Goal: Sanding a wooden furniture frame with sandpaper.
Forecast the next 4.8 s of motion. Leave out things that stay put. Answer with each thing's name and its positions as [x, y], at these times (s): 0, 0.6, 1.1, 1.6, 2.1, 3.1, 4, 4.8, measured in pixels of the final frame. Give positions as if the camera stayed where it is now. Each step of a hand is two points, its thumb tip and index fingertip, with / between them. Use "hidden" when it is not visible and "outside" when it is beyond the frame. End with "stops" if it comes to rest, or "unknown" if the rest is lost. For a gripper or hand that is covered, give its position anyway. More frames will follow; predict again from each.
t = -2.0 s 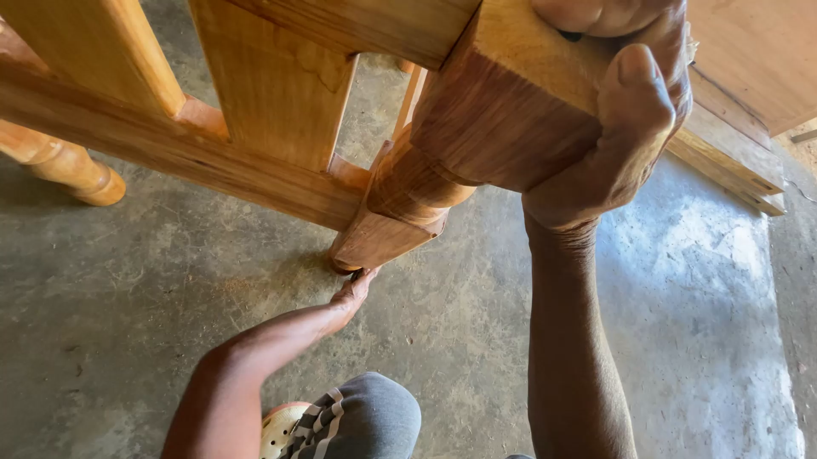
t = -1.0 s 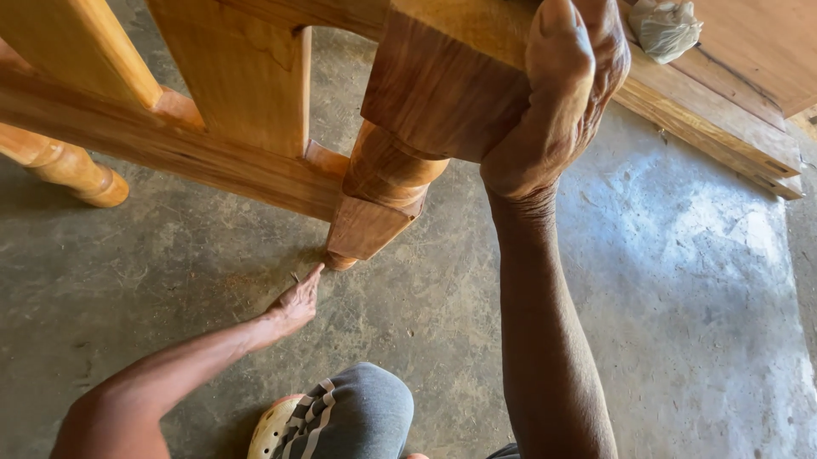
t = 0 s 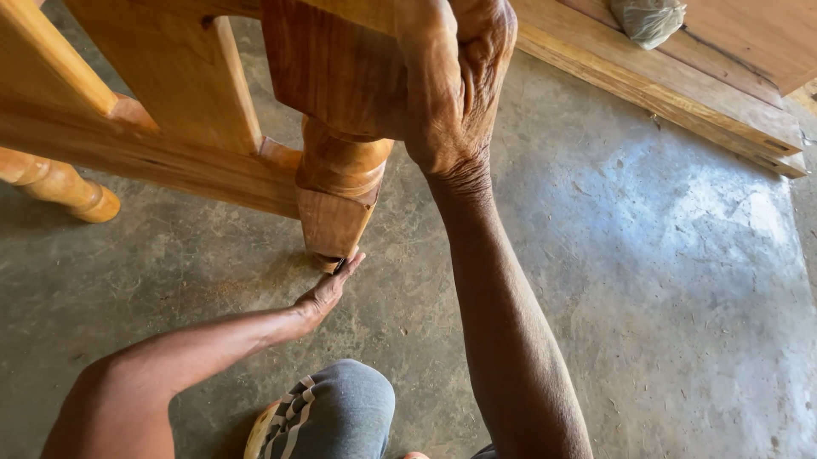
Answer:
small dark piece of sandpaper: [340, 266] [346, 264] [351, 262] [352, 258] [353, 255] hidden hidden hidden
left hand: [314, 286]/[343, 263] [344, 289]/[354, 258] [372, 263]/[370, 249] [370, 244]/[367, 228] [349, 252]/[352, 246] [309, 251]/[342, 245] [328, 275]/[331, 264] [330, 283]/[331, 264]
right hand: [414, 40]/outside [431, 51]/outside [428, 9]/[421, 4] [444, 12]/[430, 5] outside outside outside outside

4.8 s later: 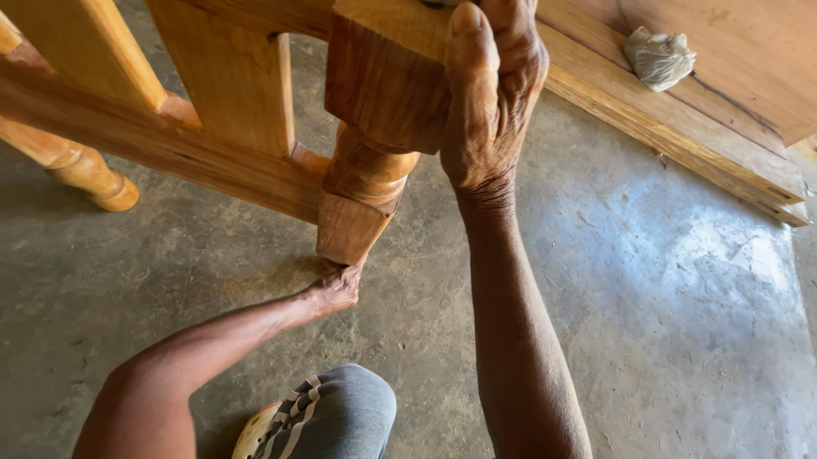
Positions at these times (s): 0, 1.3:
left hand: [340, 289]/[344, 271] [362, 274]/[390, 246]
right hand: [471, 16]/[455, 15] [435, 289]/[424, 234]

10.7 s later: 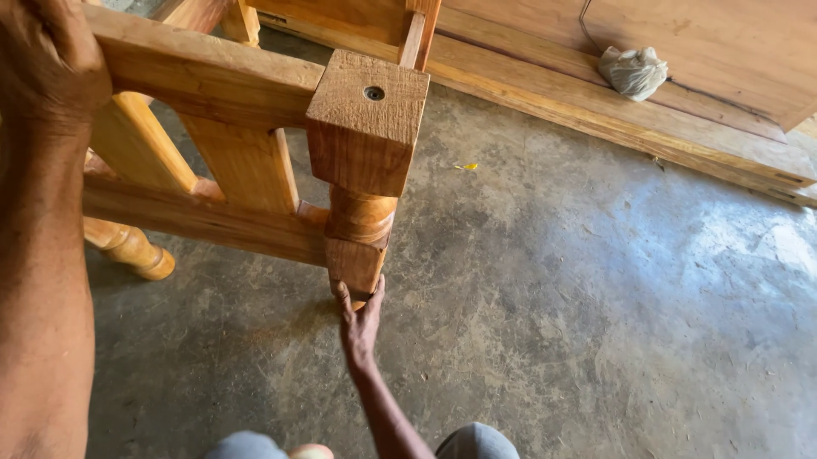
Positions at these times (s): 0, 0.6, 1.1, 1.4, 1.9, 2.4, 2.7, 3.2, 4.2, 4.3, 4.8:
small dark piece of sandpaper: [361, 295] [375, 302] [396, 242] [392, 263] [388, 278] [384, 294] [391, 282] [403, 260] [393, 282] [393, 283] [376, 308]
right hand: [335, 285]/[382, 268] [340, 311]/[383, 290] [396, 283]/[403, 232] [398, 280]/[396, 241] [401, 286]/[389, 269] [346, 293]/[408, 269] [354, 304]/[399, 287] [409, 283]/[419, 224] [393, 305]/[402, 269] [390, 301]/[408, 256] [357, 309]/[402, 284]

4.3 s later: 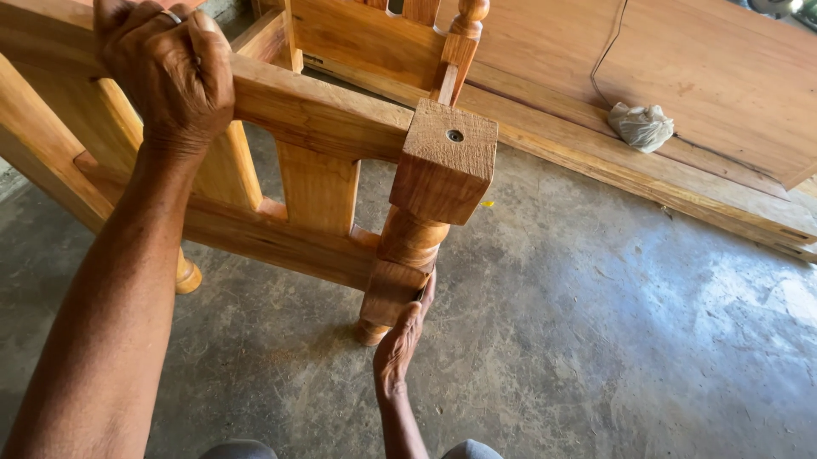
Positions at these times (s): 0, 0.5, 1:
small dark piece of sandpaper: [420, 293] [398, 318] [423, 281]
right hand: [420, 310]/[433, 269] [381, 317]/[423, 297] [419, 302]/[442, 258]

